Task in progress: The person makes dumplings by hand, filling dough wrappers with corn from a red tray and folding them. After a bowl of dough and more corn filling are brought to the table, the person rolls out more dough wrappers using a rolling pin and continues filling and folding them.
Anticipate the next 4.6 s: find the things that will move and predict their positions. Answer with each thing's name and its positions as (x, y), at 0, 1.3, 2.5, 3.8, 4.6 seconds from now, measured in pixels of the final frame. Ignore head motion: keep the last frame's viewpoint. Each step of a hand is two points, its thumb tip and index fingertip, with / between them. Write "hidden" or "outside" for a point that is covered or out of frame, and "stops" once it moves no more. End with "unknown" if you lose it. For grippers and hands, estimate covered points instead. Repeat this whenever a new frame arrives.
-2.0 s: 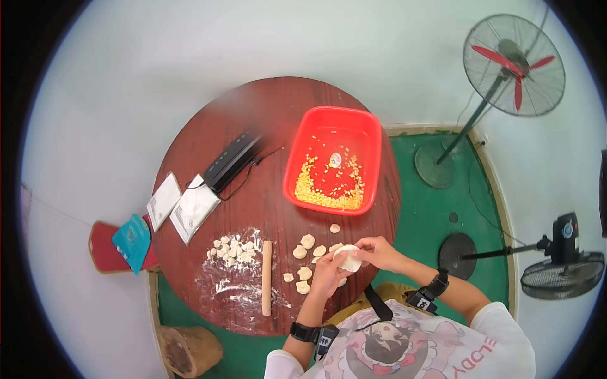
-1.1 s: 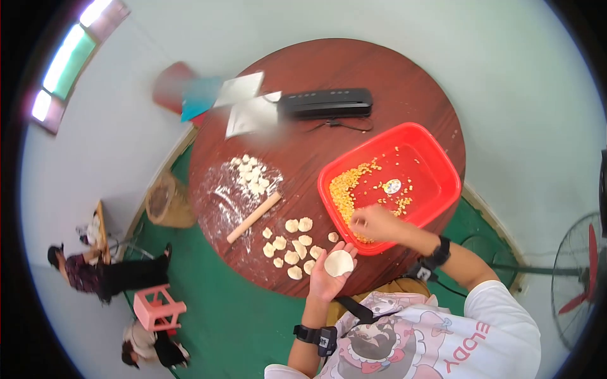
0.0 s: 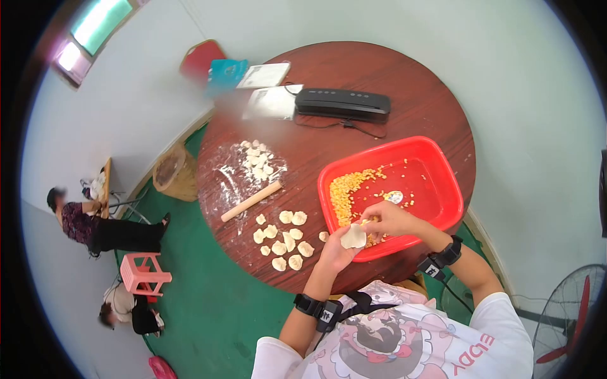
right hand: (365, 227)/(363, 226) (365, 241)/(364, 238) (361, 253)/(363, 248) (369, 244)/(361, 235) (373, 259)/(364, 251)

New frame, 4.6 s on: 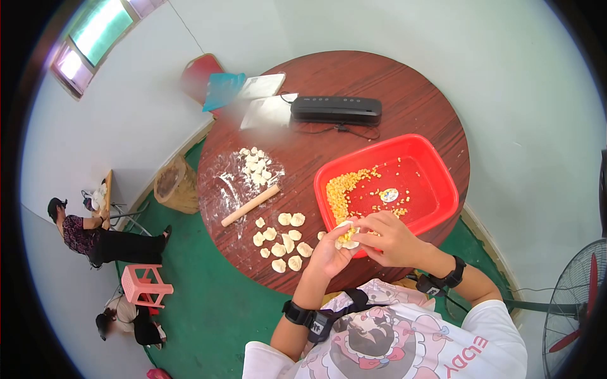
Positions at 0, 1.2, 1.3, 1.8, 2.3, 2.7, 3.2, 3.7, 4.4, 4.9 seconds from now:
dough wrapper / dumpling: (348, 235) (361, 242) (364, 242) (364, 245) (367, 241) (364, 246) (367, 247) (370, 251) stops
left hand: (345, 224)/(355, 219) (373, 244)/(379, 233) (373, 244)/(379, 230) (372, 248)/(370, 221) (357, 239)/(361, 235) (360, 246)/(363, 238) (364, 248)/(365, 241) (368, 251)/(369, 242) (369, 250)/(369, 242) (362, 250)/(365, 242)
right hand: (368, 246)/(358, 238) (373, 239)/(376, 233) (374, 239)/(377, 232) (376, 245)/(372, 241) (377, 247)/(373, 234) (381, 249)/(374, 240) (380, 249)/(376, 241) (383, 252)/(380, 244) stops

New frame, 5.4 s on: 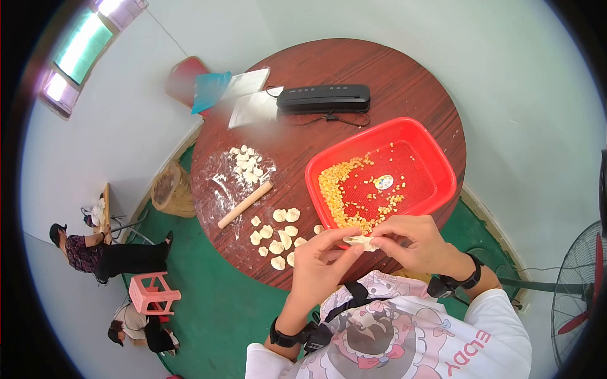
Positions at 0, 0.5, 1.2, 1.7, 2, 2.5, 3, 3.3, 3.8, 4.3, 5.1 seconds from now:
dough wrapper / dumpling: (363, 244) (370, 250) (370, 248) (369, 250) (370, 247) (370, 255) (371, 253) (369, 251) (367, 245) (366, 248) (358, 237)
left hand: (357, 246)/(358, 234) (361, 246)/(362, 236) (361, 247)/(364, 237) (360, 247)/(363, 237) (362, 247)/(366, 236) (359, 250)/(369, 245) (363, 251)/(367, 242) (361, 247)/(365, 239) (354, 246)/(358, 234) (355, 246)/(359, 235) (353, 245)/(348, 228)
right hand: (376, 243)/(374, 237) (376, 249)/(373, 242) (376, 247)/(374, 239) (375, 249)/(371, 238) (377, 246)/(373, 236) (376, 243)/(370, 237) (374, 243)/(372, 238) (375, 239)/(373, 238) (374, 236)/(369, 233) (375, 240)/(369, 234) (376, 236)/(367, 222)

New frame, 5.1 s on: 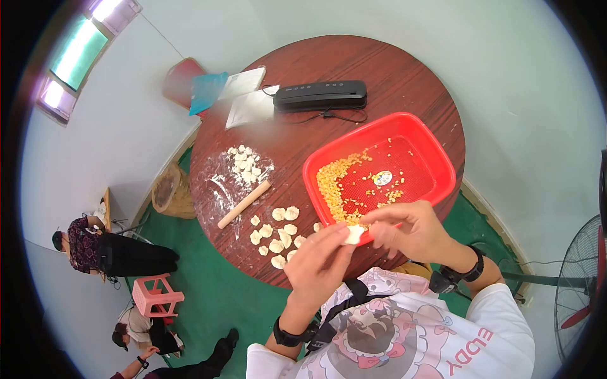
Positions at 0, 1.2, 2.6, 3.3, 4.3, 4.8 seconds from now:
dough wrapper / dumpling: (354, 234) (356, 242) (344, 236) (331, 246) (270, 250) (155, 266)
left hand: (349, 243)/(344, 225) (346, 246)/(348, 230) (335, 239)/(340, 227) (323, 249)/(328, 235) (258, 253)/(264, 240) (158, 271)/(157, 259)
right hand: (372, 233)/(364, 219) (361, 239)/(356, 234) (355, 236)/(353, 233) (342, 248)/(343, 247) (346, 236)/(339, 221) (332, 230)/(339, 226)

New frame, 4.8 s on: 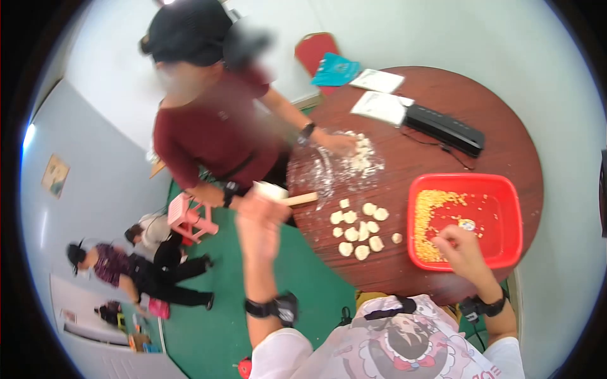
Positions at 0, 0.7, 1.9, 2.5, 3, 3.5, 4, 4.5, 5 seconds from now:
dough wrapper / dumpling: (270, 191) (407, 247) (410, 253) (370, 240) (377, 228) (388, 228) stops
left hand: (266, 198)/(269, 187) (401, 246)/(407, 240) (405, 252)/(409, 243) (366, 238)/(370, 234) (379, 230)/(375, 226) (388, 227)/(386, 225) (344, 255)/(348, 259) (331, 279)/(330, 276) (311, 297)/(317, 302)
right hand: (436, 242)/(440, 242) (414, 252)/(416, 253) (415, 243)/(417, 246) (435, 226)/(435, 232) (454, 242)/(455, 245) (459, 244)/(463, 249) (458, 235)/(461, 243) (454, 236)/(457, 239) (430, 237)/(432, 237)

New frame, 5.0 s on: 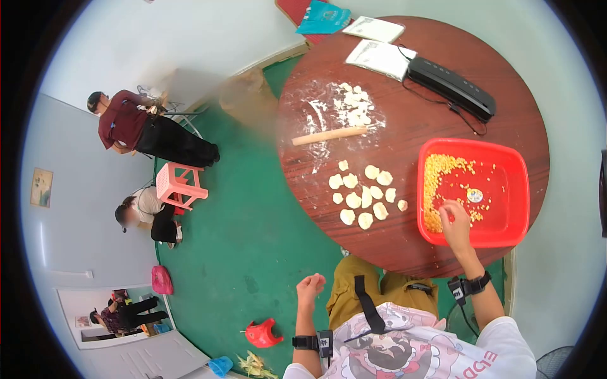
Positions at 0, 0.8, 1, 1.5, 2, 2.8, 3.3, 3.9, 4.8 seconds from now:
wooden rolling pin: (330, 135) (330, 135) (330, 135) (330, 135) (338, 138) (295, 134) (318, 131) (337, 136) (385, 133)
left hand: (314, 273)/(321, 277) (243, 240)/(249, 246) (244, 229)/(249, 235) (268, 172)/(268, 171) (312, 145)/(314, 137) (283, 116)/(286, 111) (312, 104)/(322, 93) (329, 102)/(332, 101) (288, 99)/(289, 102)
right hand: (441, 212)/(444, 211) (321, 224)/(330, 229) (323, 221)/(331, 225) (327, 178)/(333, 183) (326, 186)/(328, 193) (295, 143)/(299, 143) (299, 149)/(307, 152) (312, 145)/(318, 153) (363, 141)/(370, 146)

